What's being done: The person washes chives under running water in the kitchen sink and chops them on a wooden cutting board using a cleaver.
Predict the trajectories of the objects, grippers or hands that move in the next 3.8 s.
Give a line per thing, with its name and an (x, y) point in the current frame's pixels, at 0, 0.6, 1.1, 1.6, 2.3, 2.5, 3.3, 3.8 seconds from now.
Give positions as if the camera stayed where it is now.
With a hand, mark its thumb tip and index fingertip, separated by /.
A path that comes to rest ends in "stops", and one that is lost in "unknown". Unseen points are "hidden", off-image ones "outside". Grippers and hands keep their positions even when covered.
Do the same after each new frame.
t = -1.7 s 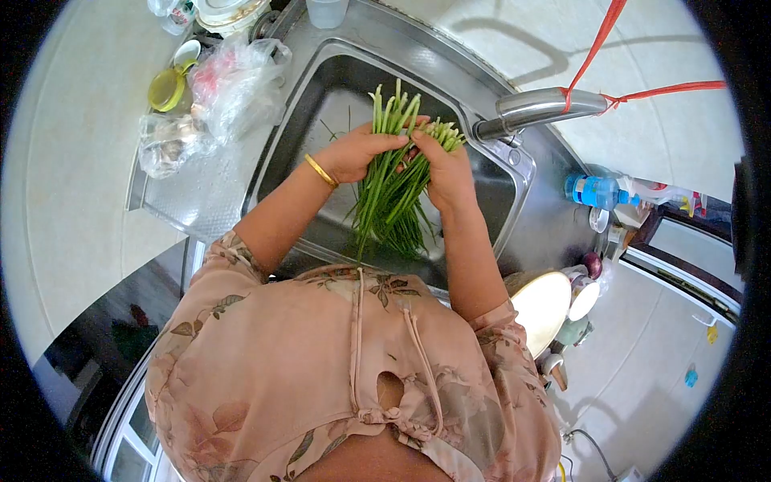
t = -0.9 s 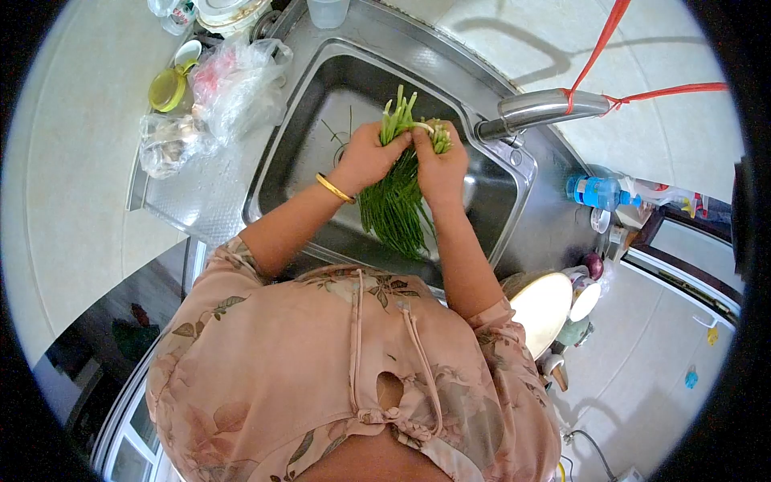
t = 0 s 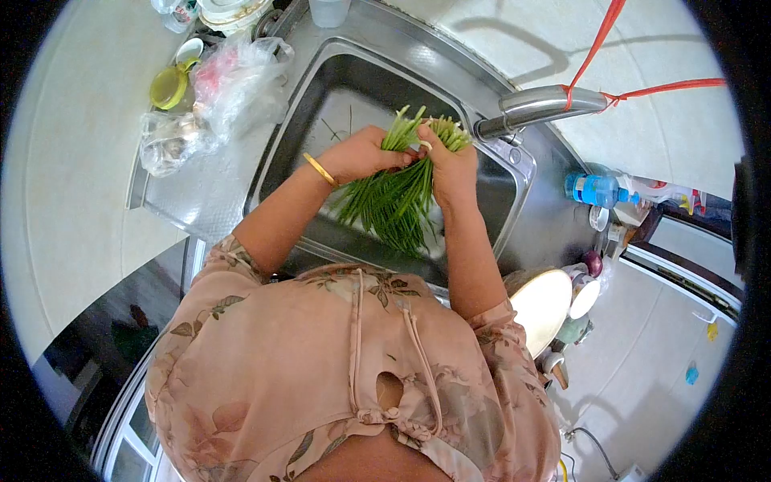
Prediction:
left hand: (410, 160)/(415, 159) (414, 162)/(416, 166) (411, 164)/(414, 167) (408, 162)/(415, 160) (386, 152)/(418, 127) (387, 158)/(419, 128) (389, 157)/(413, 101) (393, 166)/(424, 110)
right hand: (426, 125)/(424, 130) (437, 130)/(429, 132) (435, 132)/(430, 130) (426, 131)/(423, 122) (415, 150)/(411, 145) (411, 139)/(403, 133) (394, 149)/(398, 154) (401, 156)/(402, 158)

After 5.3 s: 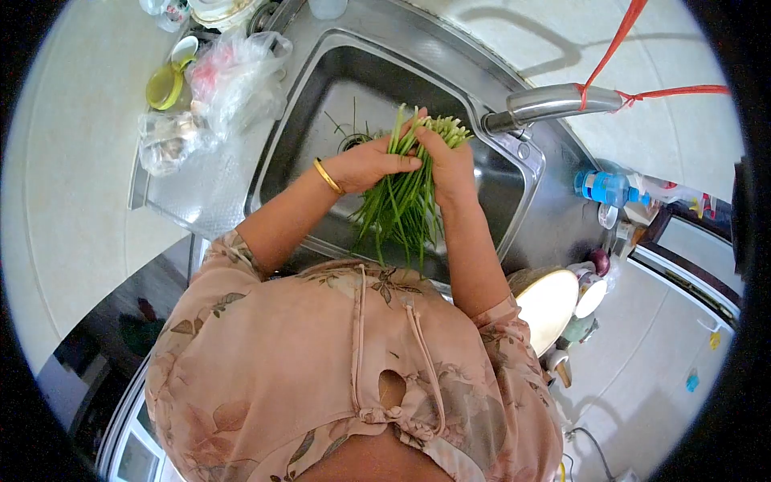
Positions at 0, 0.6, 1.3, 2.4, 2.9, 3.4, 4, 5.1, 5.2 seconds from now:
bunch of green chives: (410, 178) (415, 183) (428, 230) (445, 384) (454, 386) (453, 385) (451, 380) stops
steel cleaver: hidden hidden hidden (478, 466) (465, 418) (461, 430) (454, 428) (459, 414) (462, 412)
left hand: (418, 166)/(425, 121) (421, 139)/(428, 119) (450, 275)/(462, 259) (455, 421)/(462, 413) (454, 412)/(461, 409) (445, 413)/(468, 407) (446, 408)/(464, 404) (448, 408)/(460, 401) (449, 407)/(459, 400)
right hand: (421, 129)/(419, 125) (426, 143)/(426, 139) (469, 215)/(478, 192) (521, 435)/(522, 403) (432, 425)/(444, 427) (434, 441)/(443, 442) (427, 445)/(429, 441) (432, 434)/(432, 434) (432, 433)/(433, 434)

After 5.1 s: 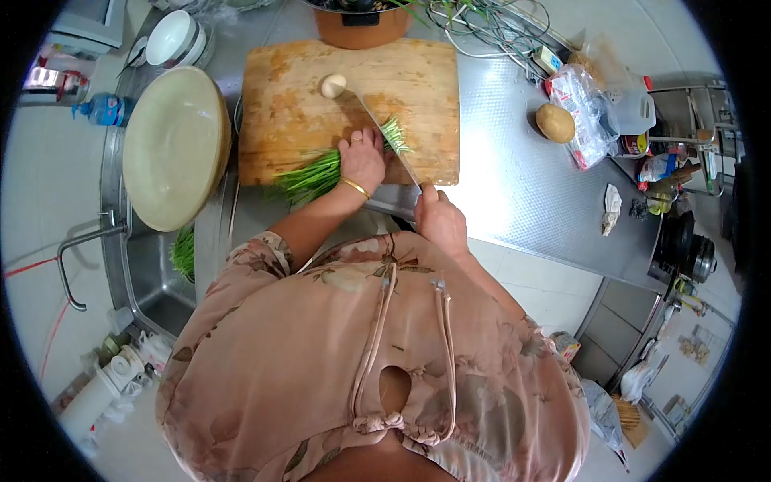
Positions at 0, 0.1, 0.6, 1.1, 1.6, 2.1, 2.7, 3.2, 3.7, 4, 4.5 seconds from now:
bunch of green chives: (334, 167) (334, 167) (334, 167) (326, 162) (298, 132) (305, 142) stops
steel cleaver: (388, 139) (384, 133) (385, 115) (396, 93) (462, 130) (450, 150) (416, 173) (236, 375) (229, 405) (225, 355) (398, 189)
left hand: (390, 155)/(374, 134) (388, 154)/(373, 136) (382, 154)/(374, 135) (383, 163)/(377, 135) (351, 130)/(343, 100) (425, 142)/(408, 109) (411, 176)/(404, 155) (235, 366)/(233, 366) (254, 383)/(250, 383) (267, 370)/(251, 374) (265, 312)/(247, 298)
right hand: (422, 201)/(428, 197) (419, 200)/(427, 196) (415, 173)/(422, 175) (422, 142)/(428, 143) (470, 185)/(468, 186) (456, 200)/(456, 203) (441, 232)/(444, 231) (278, 363)/(274, 352) (258, 387)/(255, 379) (292, 354)/(292, 346) (438, 223)/(441, 202)

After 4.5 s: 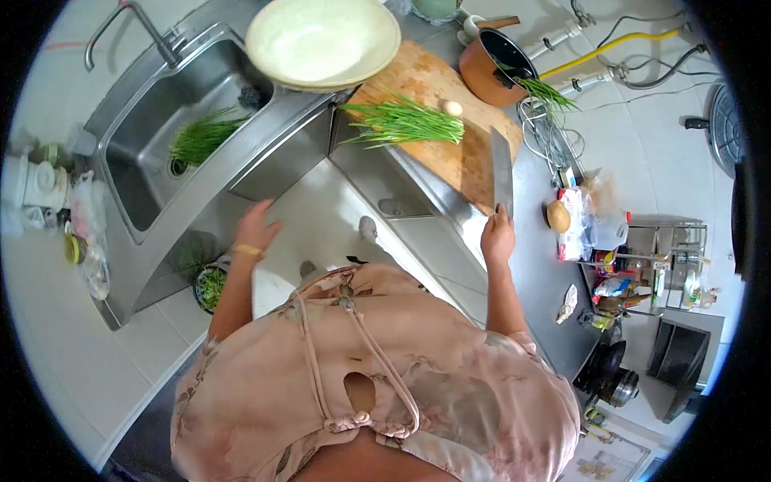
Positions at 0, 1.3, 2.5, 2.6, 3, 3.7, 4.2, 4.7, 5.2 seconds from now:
bunch of green chives: (407, 122) (394, 83) (141, 119) (144, 119) (142, 119) (142, 123) (143, 111) (145, 115) (146, 121)
steel cleaver: (501, 171) (511, 126) hidden hidden hidden hidden hidden hidden hidden
left hand: (282, 224)/(271, 201) (416, 57)/(408, 53) (125, 101)/(125, 101) (127, 100)/(128, 101) (126, 99)/(126, 102) (101, 114)/(118, 115) (106, 100)/(110, 97) (102, 111)/(120, 103) (104, 111)/(119, 95)
right hand: (494, 218)/(502, 206) (462, 118)/(466, 101) (169, 35)/(178, 33) (174, 30)/(183, 32) (139, 62)/(150, 47) (104, 109)/(108, 109) (107, 82)/(114, 93) (102, 95)/(108, 98) (102, 106)/(104, 101)

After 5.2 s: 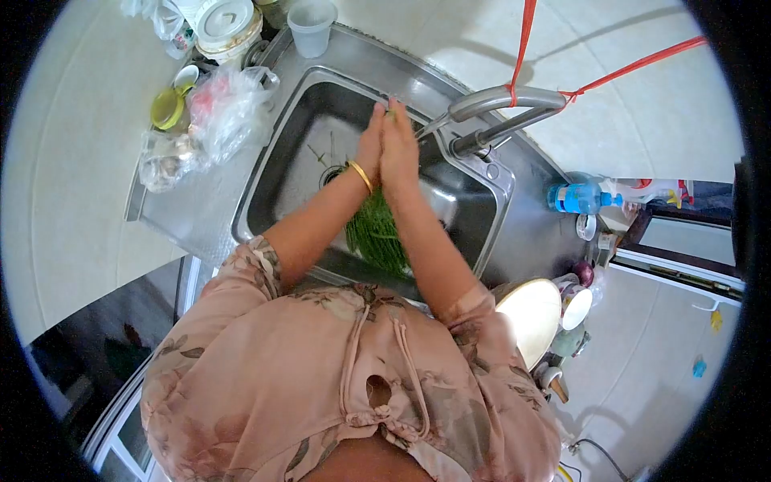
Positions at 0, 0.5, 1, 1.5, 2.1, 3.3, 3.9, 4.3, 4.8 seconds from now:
bunch of green chives: (383, 187) (389, 178) (395, 130) (403, 150) (398, 166) (406, 163) (402, 151) (407, 169) (405, 167)
left hand: (378, 107)/(407, 114) (386, 105)/(410, 124) (393, 88)/(394, 94) (404, 113)/(416, 109) (414, 128)/(431, 127) (434, 140)/(430, 133) (430, 118)/(417, 106) (430, 155)/(437, 146) (427, 139)/(437, 133)
right hand: (388, 117)/(394, 101) (412, 107)/(407, 102) (398, 142)/(416, 125) (419, 152)/(404, 157) (416, 143)/(406, 146) (389, 172)/(396, 154) (389, 156)/(396, 142) (397, 181)/(394, 159) (413, 167)/(405, 161)

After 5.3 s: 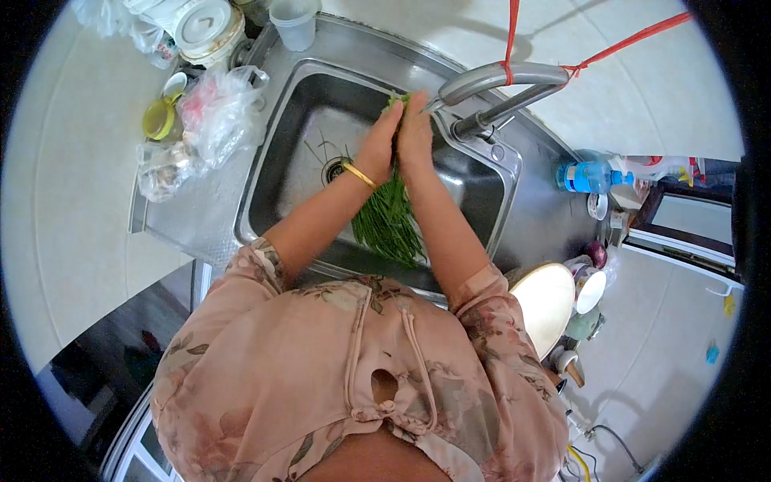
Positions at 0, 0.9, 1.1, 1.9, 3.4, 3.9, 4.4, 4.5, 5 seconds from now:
bunch of green chives: (394, 169) (399, 160) (385, 160) (409, 178) (404, 166) (406, 151) (399, 144) (399, 124) (405, 125)
left hand: (395, 106)/(417, 105) (377, 104)/(411, 108) (366, 89)/(409, 103) (429, 139)/(437, 131) (434, 152)/(431, 127) (444, 133)/(435, 122) (429, 135)/(428, 125) (426, 105)/(422, 101) (416, 92)/(422, 95)
right hand: (404, 104)/(405, 99) (427, 93)/(416, 86) (403, 105)/(411, 92) (429, 144)/(429, 139) (384, 179)/(392, 149) (380, 154)/(386, 128) (379, 157)/(377, 145) (382, 137)/(385, 124) (404, 140)/(393, 151)

